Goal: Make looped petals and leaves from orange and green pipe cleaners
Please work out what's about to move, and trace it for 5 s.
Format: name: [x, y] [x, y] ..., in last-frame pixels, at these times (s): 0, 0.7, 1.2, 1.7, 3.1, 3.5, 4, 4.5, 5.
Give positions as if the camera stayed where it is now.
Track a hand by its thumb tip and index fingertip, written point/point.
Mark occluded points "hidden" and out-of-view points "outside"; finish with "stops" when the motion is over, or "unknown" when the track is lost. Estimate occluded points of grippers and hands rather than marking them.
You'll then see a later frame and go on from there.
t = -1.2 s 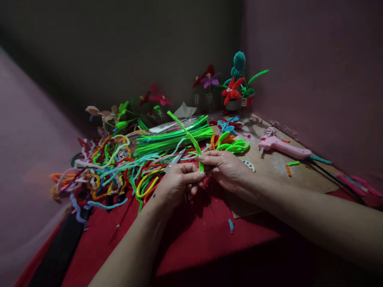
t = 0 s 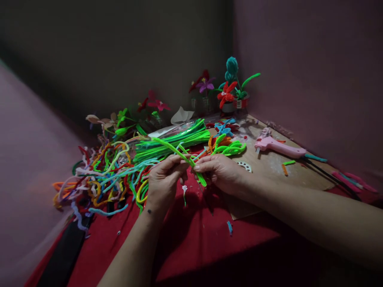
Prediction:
green pipe cleaner leaf: [193, 165] [196, 183] [188, 179] [188, 171] [193, 176] [194, 182] [197, 185] [199, 186] [193, 181]
left hand: [189, 164]/[191, 158] [186, 174]/[194, 171] [192, 180]/[184, 187] [187, 175]/[192, 172] [184, 175]/[184, 179] [184, 176]/[183, 182] [187, 178]/[186, 185] [191, 176]/[192, 181] [191, 174]/[188, 181]
right hand: [194, 170]/[198, 171] [196, 177]/[200, 179] [196, 180]/[199, 190] [193, 176]/[197, 179] [196, 159]/[194, 164] [193, 182]/[194, 188] [190, 185]/[193, 193] [193, 187]/[199, 191] [193, 183]/[198, 188]

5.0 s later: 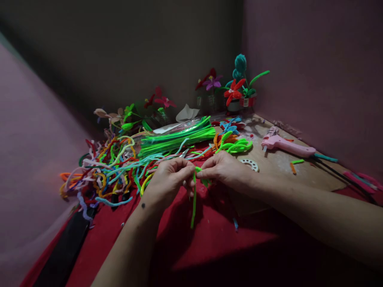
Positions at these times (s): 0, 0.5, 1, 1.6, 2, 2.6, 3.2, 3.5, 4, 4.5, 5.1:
green pipe cleaner leaf: [199, 175] [201, 179] [201, 181] [199, 178] [196, 178] [193, 185] [196, 171] [197, 171] [197, 172] [196, 170] [198, 175]
left hand: [198, 168]/[194, 175] [199, 164]/[196, 168] [198, 164]/[193, 173] [195, 168]/[195, 172] [190, 171]/[188, 178] [192, 178]/[186, 183] [195, 162]/[192, 173] [196, 163]/[194, 173] [201, 166]/[192, 179] [193, 161]/[187, 169] [194, 162]/[188, 171]
right hand: [198, 177]/[203, 182] [197, 177]/[197, 179] [198, 177]/[202, 182] [196, 180]/[197, 190] [196, 185]/[203, 195] [194, 190]/[202, 203] [195, 178]/[200, 189] [196, 179]/[201, 190] [198, 178]/[201, 187] [198, 179]/[203, 189] [195, 170]/[196, 181]

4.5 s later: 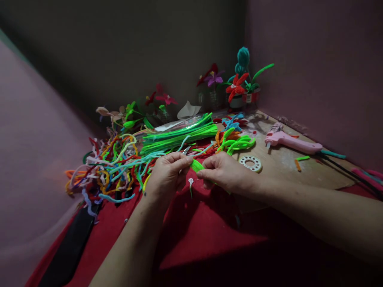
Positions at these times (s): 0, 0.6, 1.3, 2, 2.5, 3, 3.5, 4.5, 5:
green pipe cleaner leaf: [197, 167] [200, 172] [210, 156] [208, 158] [205, 157] [205, 158] [206, 159] [208, 154] [207, 156]
left hand: [195, 158]/[188, 166] [195, 159]/[190, 168] [207, 171]/[214, 169] [204, 170]/[207, 170] [199, 172]/[201, 177] [206, 170]/[206, 163] [204, 168]/[204, 169] [209, 171]/[207, 149] [207, 162]/[206, 161]
right hand: [200, 176]/[205, 186] [197, 167]/[198, 178] [207, 152]/[212, 151] [202, 155]/[207, 159] [203, 159]/[216, 167] [204, 158]/[214, 166] [205, 163]/[215, 165] [205, 152]/[208, 154] [204, 153]/[208, 157]

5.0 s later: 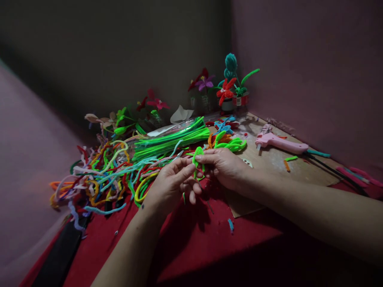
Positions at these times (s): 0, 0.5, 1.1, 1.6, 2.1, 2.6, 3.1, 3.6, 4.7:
right hand: [195, 158]/[199, 162] [194, 169]/[192, 165] [194, 161]/[197, 161] [193, 163]/[199, 166] [193, 163]/[198, 168] [194, 164]/[199, 165] [194, 161]/[201, 163] [193, 164]/[201, 169] [195, 157]/[198, 157]

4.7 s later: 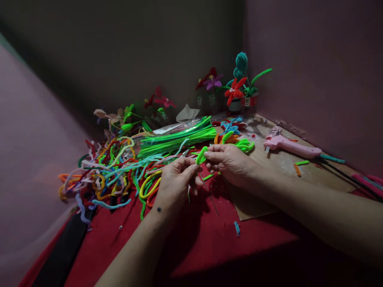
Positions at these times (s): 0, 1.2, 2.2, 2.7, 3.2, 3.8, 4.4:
right hand: [202, 156]/[206, 156] [202, 158]/[205, 162] [206, 167]/[210, 167] [203, 170]/[203, 169] [205, 169]/[206, 168] [197, 162]/[196, 164] [198, 159]/[196, 161]

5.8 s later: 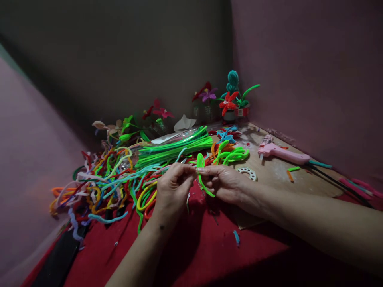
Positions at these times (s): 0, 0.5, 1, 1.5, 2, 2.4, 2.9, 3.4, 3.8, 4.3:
green pipe cleaner leaf: [200, 167] [200, 169] [191, 181] [190, 185] [190, 188] [189, 186] [196, 182] [193, 187] stops
left hand: [197, 174]/[198, 174] [196, 176]/[196, 178] [195, 175]/[193, 181] [191, 181]/[191, 185] [189, 185]/[190, 188] [194, 187]/[194, 189] [196, 171]/[195, 179] [194, 177]/[190, 185] [197, 176]/[192, 183] [196, 184]/[192, 191]
right hand: [199, 173]/[203, 171] [197, 176]/[207, 176] [191, 193]/[205, 195] [193, 194]/[201, 198] [195, 196]/[200, 201] [194, 198]/[201, 202] [197, 188]/[204, 191] [195, 195]/[201, 198] [196, 194]/[205, 197] [195, 197]/[202, 200]

